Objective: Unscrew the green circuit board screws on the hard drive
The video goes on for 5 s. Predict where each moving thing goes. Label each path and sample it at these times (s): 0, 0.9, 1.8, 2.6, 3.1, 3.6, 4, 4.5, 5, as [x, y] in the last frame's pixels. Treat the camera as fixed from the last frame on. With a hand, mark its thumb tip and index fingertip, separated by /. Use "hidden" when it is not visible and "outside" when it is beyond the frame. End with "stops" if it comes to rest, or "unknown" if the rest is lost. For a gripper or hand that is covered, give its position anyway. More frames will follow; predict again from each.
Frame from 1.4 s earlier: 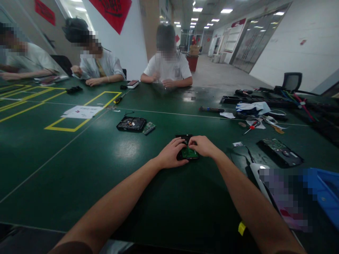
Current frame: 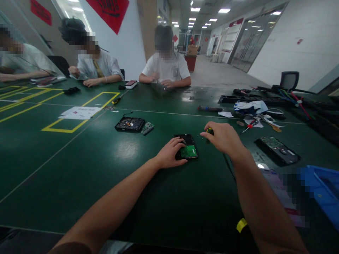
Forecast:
black and yellow screwdriver: [209, 133] [201, 131] [200, 132] [199, 132] [199, 133] [200, 133] stops
right hand: [203, 132]/[205, 131] [197, 129]/[195, 128] [195, 130]/[194, 129] [196, 131]/[193, 129] [195, 132]/[193, 130] [196, 132]/[194, 130] [196, 131]/[194, 131] [195, 131]/[195, 132] [194, 130]/[196, 127]

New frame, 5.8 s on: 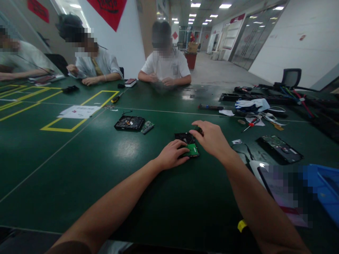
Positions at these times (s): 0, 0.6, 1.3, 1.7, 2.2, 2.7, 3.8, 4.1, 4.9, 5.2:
right hand: [192, 129]/[191, 125] [194, 128]/[193, 123] [194, 130]/[196, 124] [194, 128]/[199, 128] [195, 127]/[199, 127] [193, 129]/[196, 128] [198, 132]/[189, 128] [195, 130]/[192, 126] [198, 130]/[190, 128] [194, 129]/[194, 126]

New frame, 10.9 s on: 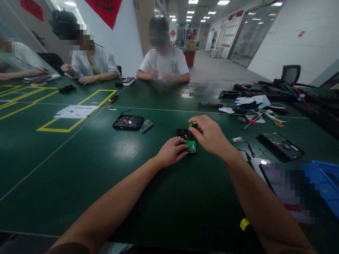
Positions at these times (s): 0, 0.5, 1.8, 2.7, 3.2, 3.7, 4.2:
right hand: [193, 127]/[188, 123] [196, 125]/[195, 119] [194, 127]/[190, 122] stops

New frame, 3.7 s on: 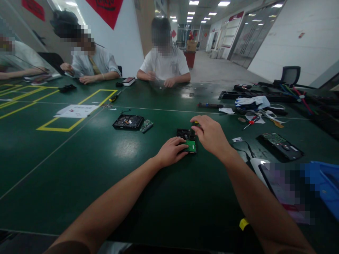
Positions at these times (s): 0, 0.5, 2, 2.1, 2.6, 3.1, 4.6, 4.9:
right hand: [195, 127]/[190, 122] [196, 126]/[190, 121] [196, 126]/[192, 120] [195, 126]/[193, 120] [191, 127]/[188, 122] [192, 126]/[193, 121] [191, 120]/[191, 123] [192, 120]/[189, 123]

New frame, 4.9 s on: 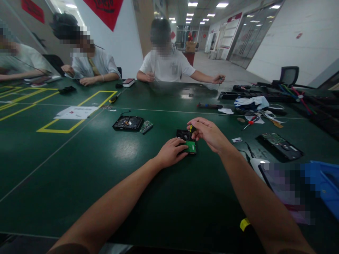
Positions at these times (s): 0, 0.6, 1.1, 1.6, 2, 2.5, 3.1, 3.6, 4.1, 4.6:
right hand: [192, 121]/[189, 124] [195, 120]/[190, 122] [192, 121]/[193, 123] [193, 122]/[189, 123] [191, 122]/[190, 124] [192, 123]/[188, 123] [192, 122]/[191, 123] [191, 122]/[192, 123] [193, 122]/[189, 122] [191, 123]/[196, 124]

